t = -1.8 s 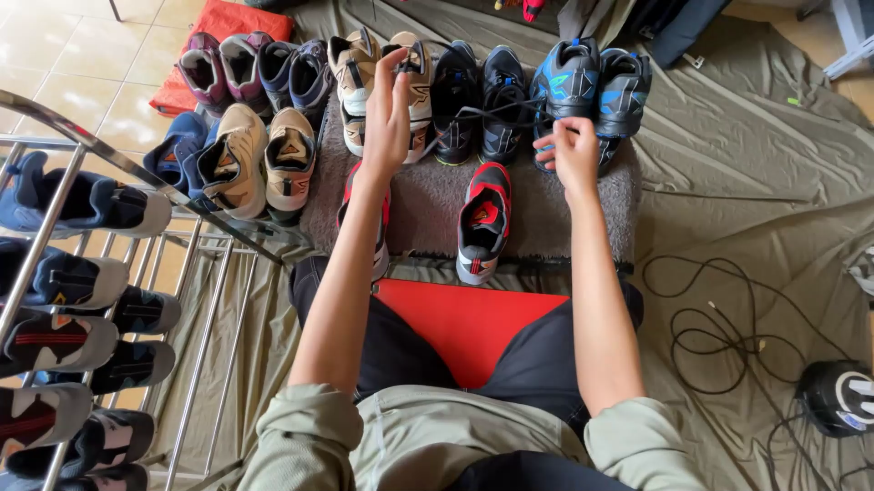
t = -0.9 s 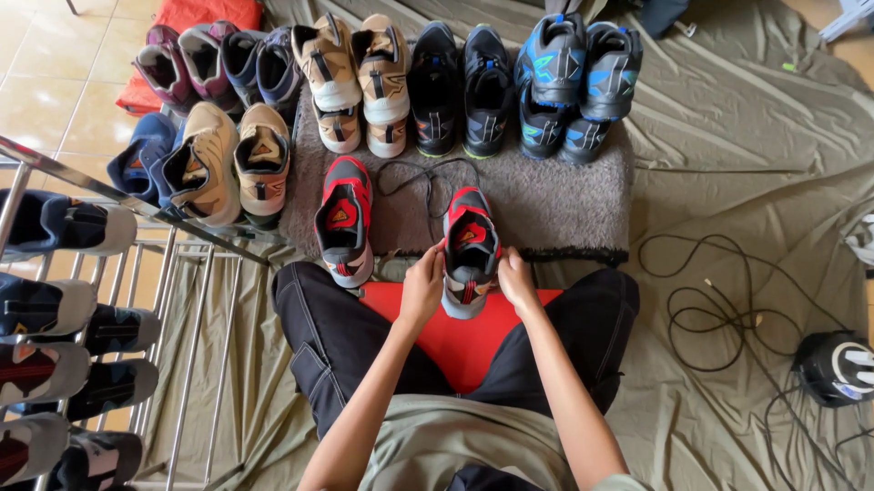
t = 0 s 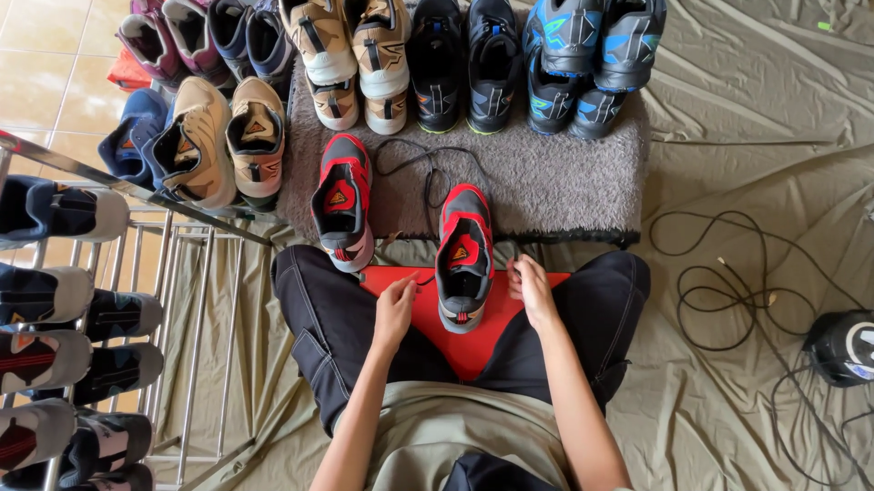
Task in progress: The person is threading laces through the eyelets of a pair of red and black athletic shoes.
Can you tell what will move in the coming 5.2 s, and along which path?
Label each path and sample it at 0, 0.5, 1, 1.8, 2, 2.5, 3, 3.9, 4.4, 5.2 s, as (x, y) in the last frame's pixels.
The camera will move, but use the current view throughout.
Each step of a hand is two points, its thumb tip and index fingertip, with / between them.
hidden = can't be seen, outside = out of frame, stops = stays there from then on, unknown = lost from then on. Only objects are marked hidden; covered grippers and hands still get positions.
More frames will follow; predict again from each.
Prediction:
left hand: (412, 283)/(419, 275) (428, 232)/(427, 213) (451, 211)/(454, 198) (456, 216)/(450, 200) (456, 216)/(448, 203) (458, 214)/(454, 213) (449, 239)/(456, 214) (443, 234)/(458, 215) (445, 227)/(451, 218) (452, 216)/(454, 214)
right hand: (515, 262)/(510, 271) (502, 258)/(503, 254) (497, 258)/(502, 251) (477, 208)/(486, 200) (474, 209)/(483, 201) (468, 214)/(475, 206) (476, 237)/(483, 205) (480, 236)/(477, 211) (477, 237)/(474, 219) (478, 228)/(474, 220)

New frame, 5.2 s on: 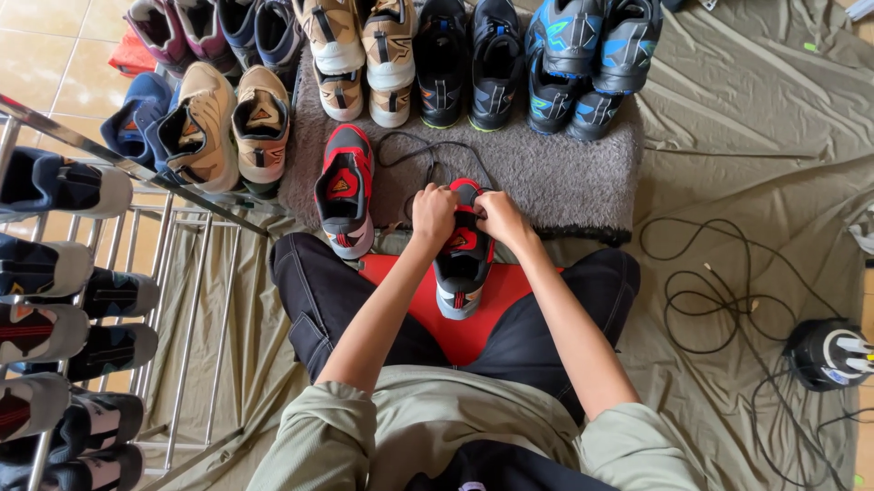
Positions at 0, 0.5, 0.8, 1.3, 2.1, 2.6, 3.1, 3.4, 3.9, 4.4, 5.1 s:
red and black athletic shoe: (463, 250) (462, 249) (462, 249) (463, 249) (460, 254) (459, 254) (459, 255) (457, 254) (458, 253) (455, 267) (460, 269)
black shoelace: (432, 153) (432, 152) (432, 152) (436, 155) (433, 157) (433, 156) (433, 156) (433, 156) (432, 158) (431, 160) (432, 173)
left hand: (453, 209)/(455, 208) (453, 213)/(458, 210) (461, 210)/(461, 213) (464, 210)/(460, 205) (461, 202)/(469, 199) (457, 204)/(454, 195) (461, 209)/(452, 198) (434, 205)/(420, 197) (437, 237)/(433, 239) (445, 225)/(468, 254) (446, 226)/(466, 248)
right hand: (478, 222)/(475, 214) (475, 219)/(475, 216) (475, 216)/(474, 213) (477, 209)/(479, 205) (473, 207)/(473, 204) (462, 204)/(464, 198) (462, 203)/(464, 197) (466, 204)/(463, 202) (496, 208)/(495, 208) (495, 206)/(492, 204) (534, 201)/(534, 197)

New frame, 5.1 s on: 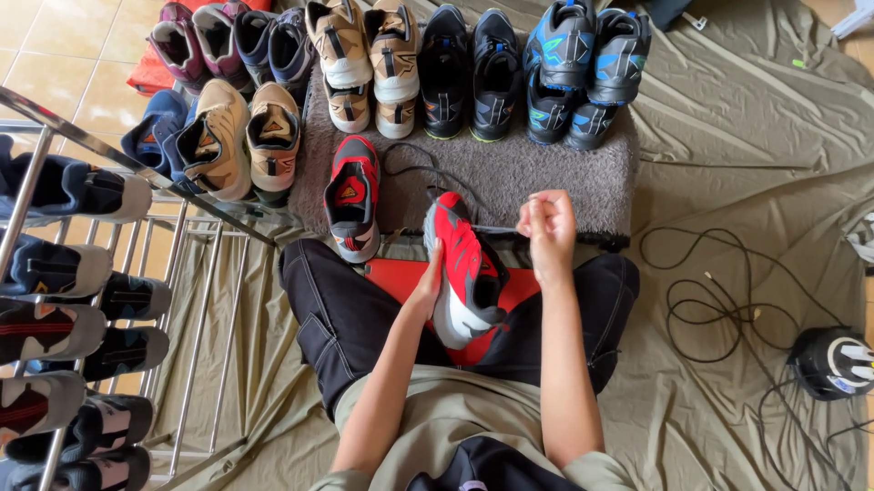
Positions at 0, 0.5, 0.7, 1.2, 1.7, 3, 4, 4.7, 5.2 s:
red and black athletic shoe: (463, 269) (421, 256) (421, 242) (382, 205) (404, 224) (379, 219) (415, 223) (428, 231) (425, 233)
black shoelace: (437, 175) (493, 227) (496, 231) (462, 247) (457, 229) (496, 276) (484, 249) (473, 226) (468, 245)
left hand: (451, 226)/(469, 249) (401, 224)/(406, 236) (397, 232)/(393, 222) (356, 205)/(342, 194) (373, 201)/(391, 207) (337, 209)/(386, 211) (387, 203)/(393, 199) (403, 200)/(410, 202) (394, 217)/(434, 221)
right hand: (533, 200)/(533, 197) (649, 209)/(651, 203) (612, 220)/(607, 214) (485, 259)/(496, 283) (527, 214)/(514, 249) (552, 247)/(552, 279) (482, 252)/(490, 250) (503, 238)/(481, 236) (476, 246)/(468, 262)

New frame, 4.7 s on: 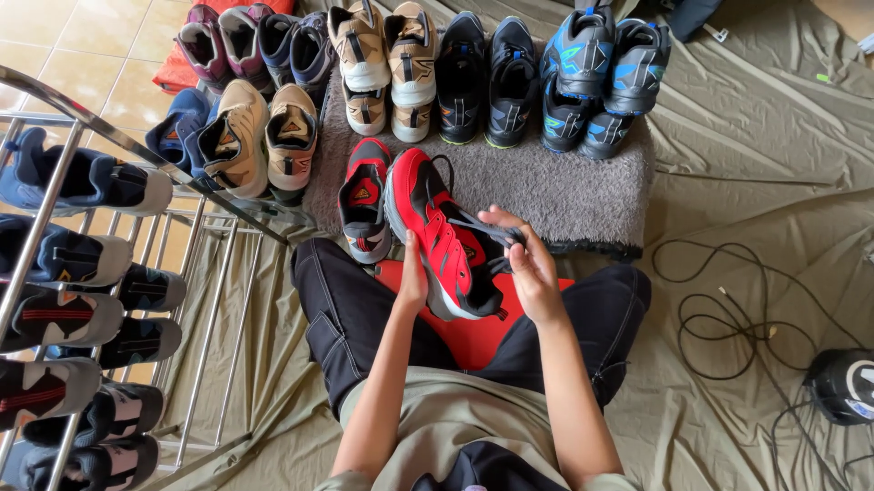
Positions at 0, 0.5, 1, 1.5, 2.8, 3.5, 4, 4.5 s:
red and black athletic shoe: (441, 235) (438, 236) (432, 237) (412, 225) (442, 207) (462, 237) (452, 244) (432, 222)
black shoelace: (486, 230) (480, 249) (491, 281) (484, 285) (481, 277) (489, 247) (471, 285) (472, 269)
left hand: (418, 202)/(425, 205) (408, 219)/(447, 225) (396, 224)/(432, 230) (369, 216)/(415, 215) (422, 188)/(414, 186) (476, 197)/(459, 208) (441, 212)/(454, 226) (406, 187)/(427, 192)
right hand: (516, 243)/(493, 241) (488, 250)/(480, 265) (494, 286)/(490, 301) (540, 272)/(547, 317) (482, 191)/(484, 190) (505, 185)/(502, 185) (497, 198)/(503, 185) (475, 218)/(476, 212)

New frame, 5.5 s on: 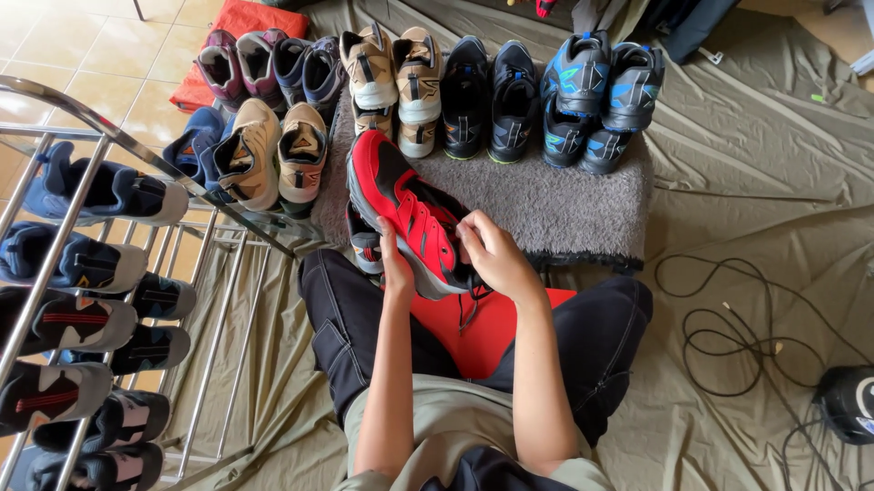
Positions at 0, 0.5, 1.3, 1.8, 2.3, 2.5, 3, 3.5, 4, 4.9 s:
red and black athletic shoe: (412, 218) (379, 218) (307, 238) (398, 215) (470, 232) (477, 235) (476, 230) (473, 230) (463, 232) (465, 232)
black shoelace: (472, 284) (467, 259) (466, 217) (502, 247) (516, 262) (514, 243) (515, 202) (514, 206) (497, 214) (485, 208)
left hand: (382, 200)/(388, 202) (348, 204)/(364, 200) (309, 220)/(337, 202) (368, 206)/(384, 197) (473, 224)/(448, 209) (492, 228)/(459, 204) (485, 216)/(443, 194) (476, 221)/(426, 209) (476, 219)/(426, 195) (470, 217)/(433, 197)
right hand: (460, 231)/(457, 238) (504, 203)/(495, 217) (664, 232)/(662, 228) (615, 196)/(603, 190) (526, 196)/(515, 203) (519, 197)/(507, 205) (499, 210)/(510, 189) (493, 208)/(505, 201) (476, 223)/(487, 217) (500, 204)/(484, 207)

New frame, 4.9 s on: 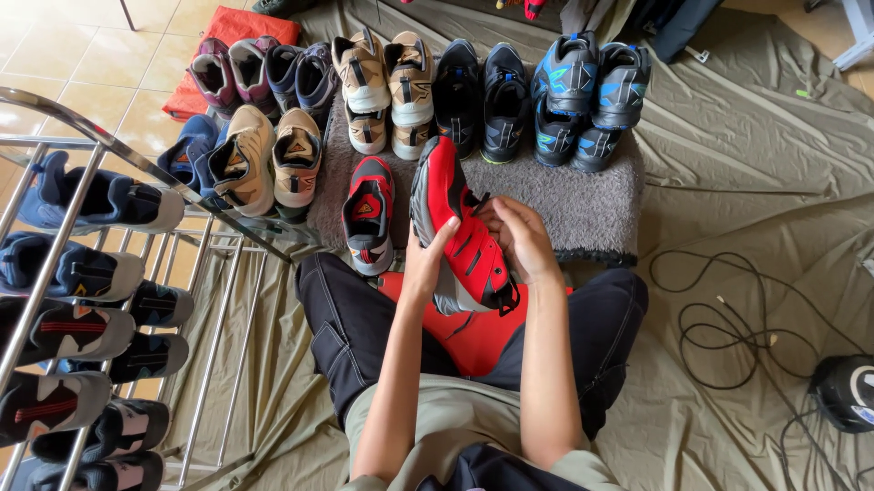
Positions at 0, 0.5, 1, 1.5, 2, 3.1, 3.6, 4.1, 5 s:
red and black athletic shoe: (462, 229) (466, 234) (451, 227) (427, 226) (413, 228) (414, 227) (417, 225) (412, 227) (434, 226)
black shoelace: (481, 206) (486, 210) (478, 215) (465, 210) (473, 227) (476, 224) (485, 228) (491, 230) (462, 188)
left hand: (466, 214)/(429, 197) (480, 207)/(426, 194) (450, 206)/(422, 196) (411, 195)/(401, 201) (390, 208)/(386, 208) (406, 200)/(389, 201) (411, 199)/(382, 202) (395, 206)/(395, 210) (424, 209)/(409, 198)
right hand: (495, 201)/(480, 204) (471, 232)/(475, 216) (465, 219)/(465, 211) (493, 195)/(486, 208) (548, 199)/(543, 215) (519, 246)/(516, 253) (516, 210)/(522, 209) (529, 206)/(534, 226) (463, 234)/(462, 220)

